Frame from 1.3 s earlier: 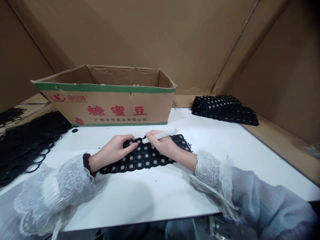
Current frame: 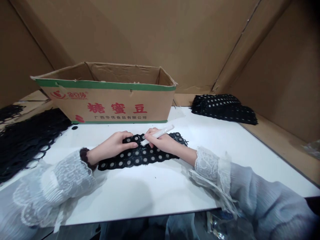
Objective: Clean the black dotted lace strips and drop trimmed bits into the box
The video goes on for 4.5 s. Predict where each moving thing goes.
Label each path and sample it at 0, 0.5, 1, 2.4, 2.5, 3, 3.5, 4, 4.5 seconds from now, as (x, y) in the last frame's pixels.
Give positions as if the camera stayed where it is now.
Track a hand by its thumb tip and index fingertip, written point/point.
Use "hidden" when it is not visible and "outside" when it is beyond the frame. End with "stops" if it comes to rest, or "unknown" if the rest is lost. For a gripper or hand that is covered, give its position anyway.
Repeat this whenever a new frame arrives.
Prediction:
black dotted lace strip: (143, 152) (144, 151) (144, 152) (143, 150) (144, 148) (143, 146) (144, 145) (144, 144) (144, 142)
left hand: (139, 143)/(135, 145) (139, 142)/(134, 146) (139, 142)/(138, 145) (139, 149)/(141, 138) (139, 147)/(139, 140) (138, 144)/(137, 136) (138, 142)/(135, 137) (133, 153)/(137, 146) (136, 149)/(135, 150)
right hand: (144, 135)/(153, 147) (145, 134)/(152, 146) (147, 131)/(154, 144) (144, 137)/(153, 147) (145, 136)/(155, 146) (146, 133)/(154, 145) (143, 138)/(149, 146) (145, 135)/(147, 137) (143, 135)/(148, 141)

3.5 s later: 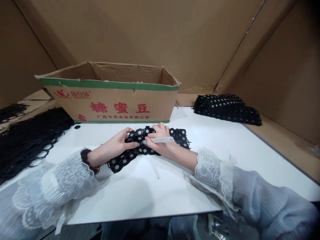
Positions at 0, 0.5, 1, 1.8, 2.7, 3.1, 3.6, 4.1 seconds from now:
white pen-shaped trimming tool: (159, 140) (160, 133) (157, 134) (154, 136) (163, 135) (160, 136) (159, 131) (160, 131)
left hand: (140, 141)/(137, 136) (135, 152)/(139, 145) (138, 148)/(137, 150) (137, 145)/(133, 149) (139, 152)/(132, 150) (143, 150)/(141, 149) (142, 146)/(140, 149) (145, 147)/(141, 150)
right hand: (145, 137)/(151, 145) (147, 134)/(149, 136) (146, 134)/(150, 140) (144, 138)/(149, 143) (155, 136)/(158, 136) (153, 135)/(157, 138) (153, 130)/(154, 130) (156, 130)/(156, 127)

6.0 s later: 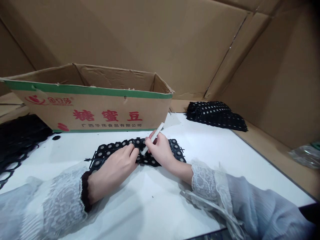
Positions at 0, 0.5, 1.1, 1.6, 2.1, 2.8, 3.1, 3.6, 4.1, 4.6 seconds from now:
white pen-shaped trimming tool: (153, 139) (153, 138) (155, 138) (158, 139) (158, 139) (164, 135) (155, 138) (160, 135) (158, 138) (157, 148)
black dotted lace strip: (139, 152) (139, 152) (140, 152) (139, 151) (139, 152) (141, 154) (140, 157) (140, 158) (138, 158) (137, 161)
left hand: (132, 159)/(134, 160) (132, 156)/(136, 155) (129, 157)/(135, 158) (131, 155)/(132, 154) (133, 155)/(130, 160) (134, 162)/(134, 157) (136, 145)/(136, 140) (133, 145)/(133, 144) (138, 144)/(135, 147) (136, 146)/(137, 148)
right hand: (147, 137)/(149, 140) (148, 136)/(151, 138) (150, 135)/(152, 137) (147, 142)/(152, 139) (147, 142)/(152, 141) (150, 135)/(154, 137) (143, 140)/(149, 142) (147, 133)/(149, 145) (143, 139)/(153, 147) (141, 145)/(151, 150)

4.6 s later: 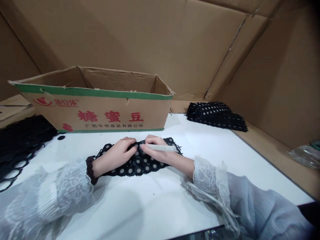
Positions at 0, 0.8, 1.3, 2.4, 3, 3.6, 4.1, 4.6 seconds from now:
white pen-shaped trimming tool: (158, 147) (162, 143) (162, 144) (167, 138) (164, 145) (166, 138) (159, 149) (167, 140)
black dotted lace strip: (138, 159) (140, 158) (139, 158) (144, 157) (143, 158) (145, 155) (143, 149) (144, 153)
left hand: (138, 145)/(139, 147) (140, 148)/(138, 146) (139, 148)/(137, 148) (148, 142)/(145, 144) (147, 142)/(141, 147) (148, 146)/(143, 145) (144, 143)/(141, 138) (145, 142)/(146, 132)
right hand: (142, 144)/(152, 149) (145, 144)/(154, 151) (145, 147)/(153, 154) (151, 139)/(154, 146) (147, 140)/(154, 147) (152, 143)/(161, 148) (145, 140)/(150, 145) (149, 144)/(156, 155)

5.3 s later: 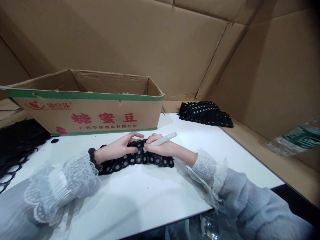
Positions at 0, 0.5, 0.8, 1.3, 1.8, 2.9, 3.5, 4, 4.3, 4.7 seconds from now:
white pen-shaped trimming tool: (161, 141) (160, 144) (156, 147) (160, 142) (160, 141) (157, 142) (149, 144) (150, 143) (149, 143) (147, 141)
black dotted lace strip: (138, 154) (139, 152) (138, 150) (139, 152) (138, 153) (141, 151) (137, 150) (135, 150) stops
left hand: (139, 149)/(144, 138) (138, 146)/(142, 136) (139, 146)/(142, 136) (140, 143)/(140, 139) (138, 143)/(139, 135) (141, 161)/(137, 149) (137, 162)/(133, 162) (136, 160)/(131, 163) (132, 161)/(130, 164) (135, 155)/(130, 161)
right hand: (145, 147)/(152, 152) (143, 146)/(152, 152) (141, 146)/(147, 153) (143, 143)/(150, 151) (143, 140)/(151, 149) (145, 141)/(148, 140) (144, 146)/(149, 144) (144, 145)/(146, 141) (142, 146)/(146, 141) (141, 149)/(142, 147)

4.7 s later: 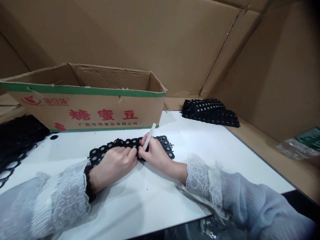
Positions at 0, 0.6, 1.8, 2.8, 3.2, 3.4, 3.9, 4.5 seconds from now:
white pen-shaped trimming tool: (148, 139) (158, 134) (160, 143) (164, 136) (159, 140) (164, 134) (163, 139) (164, 139)
black dotted lace strip: (134, 147) (140, 151) (141, 149) (142, 148) stops
left hand: (135, 154)/(129, 160) (140, 141)/(138, 138) (140, 138)/(136, 143) (143, 142)/(142, 132) (141, 140)/(139, 131) (141, 139)/(139, 129) (141, 139)/(141, 128) (145, 147)/(147, 131)
right hand: (141, 147)/(142, 146) (149, 132)/(154, 134) (147, 138)/(150, 142) (153, 138)/(158, 144) (147, 137)/(150, 142) (151, 135)/(155, 144) (152, 139)/(153, 149) (155, 140)/(160, 147)

